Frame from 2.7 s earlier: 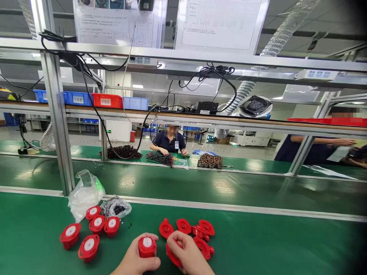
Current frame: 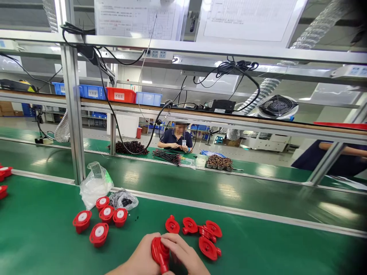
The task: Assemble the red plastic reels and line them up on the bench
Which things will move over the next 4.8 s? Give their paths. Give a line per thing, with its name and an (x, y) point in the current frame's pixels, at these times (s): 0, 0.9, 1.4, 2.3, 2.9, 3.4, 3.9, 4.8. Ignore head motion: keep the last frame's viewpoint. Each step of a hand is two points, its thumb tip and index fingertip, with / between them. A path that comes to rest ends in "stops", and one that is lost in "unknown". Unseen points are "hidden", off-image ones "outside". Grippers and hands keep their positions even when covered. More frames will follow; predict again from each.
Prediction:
red reel housing with white disc: (155, 249) (157, 253) (162, 241) (181, 270) stops
red reel cover with spout: (161, 253) (161, 254) (168, 242) (182, 266) stops
red reel housing with white disc: (120, 216) (120, 216) (120, 216) (120, 216) (120, 216) hidden hidden (157, 239)
red reel cover with spout: (172, 225) (172, 225) (172, 225) (158, 229) (170, 234) (183, 222) (182, 220) (178, 219)
left hand: (165, 268)/(167, 255) (162, 264)/(159, 257) (143, 229)/(148, 210) (159, 239)/(163, 225) (168, 244)/(169, 236) unknown
right hand: outside/(161, 242) (162, 270)/(160, 243) (169, 263)/(169, 236) (178, 226)/(167, 239) (177, 212)/(164, 227) (192, 208)/(179, 222) (187, 212)/(181, 218) (187, 218)/(181, 220)

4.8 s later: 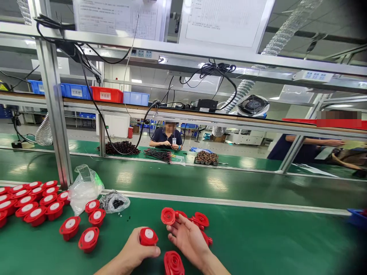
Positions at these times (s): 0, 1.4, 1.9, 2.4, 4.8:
red reel housing with white disc: (149, 238) (146, 251) (143, 248) (145, 251) hidden
red reel cover with spout: (168, 216) (148, 253) (147, 255) (153, 255) hidden
left hand: (158, 254)/(154, 241) (163, 264)/(160, 260) (135, 228)/(139, 206) (127, 246)/(130, 208) unknown
right hand: (177, 214)/(171, 217) (156, 270)/(152, 241) (161, 267)/(158, 244) (164, 267)/(165, 234) unknown

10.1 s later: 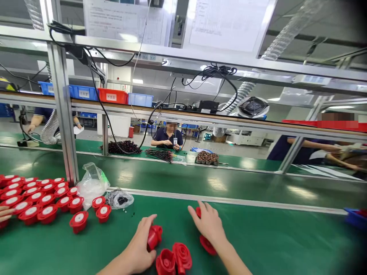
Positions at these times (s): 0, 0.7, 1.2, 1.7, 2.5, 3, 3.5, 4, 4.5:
red reel housing with white disc: (153, 238) (162, 241) (162, 241) (162, 241) (162, 241) hidden hidden hidden hidden
red reel cover with spout: (157, 233) (168, 236) (168, 236) (168, 236) (168, 236) hidden hidden hidden hidden
red reel housing with white disc: (103, 212) (129, 222) (149, 229) (152, 227) (148, 229) (154, 240) (153, 244) (152, 246) (152, 251)
red reel cover with spout: (199, 213) (181, 216) (184, 212) (183, 210) (179, 203) (162, 242) (158, 246) (156, 248) (155, 253)
left hand: (148, 255)/(157, 217) (122, 235)/(132, 223) (151, 244)/(151, 216) (160, 238)/(158, 223) (161, 239)/(153, 233) (168, 255)/(159, 244) (166, 255)/(160, 249) (162, 260)/(157, 249) (162, 255)/(156, 251)
right hand: (191, 208)/(198, 202) (178, 218)/(176, 206) (178, 214)/(179, 208) (183, 205)/(178, 209) (186, 211)/(181, 202) (173, 259)/(164, 232) (171, 262)/(159, 236) (172, 259)/(158, 239) outside/(160, 240)

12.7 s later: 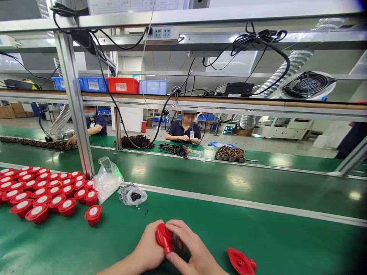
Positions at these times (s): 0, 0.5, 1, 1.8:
red reel housing with white disc: (160, 235) (160, 237) (162, 228) (197, 212)
red reel cover with spout: (166, 238) (163, 238) (168, 230) (199, 208)
left hand: (172, 249)/(170, 241) (171, 243)/(167, 240) (172, 239)/(171, 225) (107, 225)/(117, 212)
right hand: (171, 255)/(165, 229) (168, 254)/(164, 231) (172, 242)/(169, 223) (230, 262)/(222, 234)

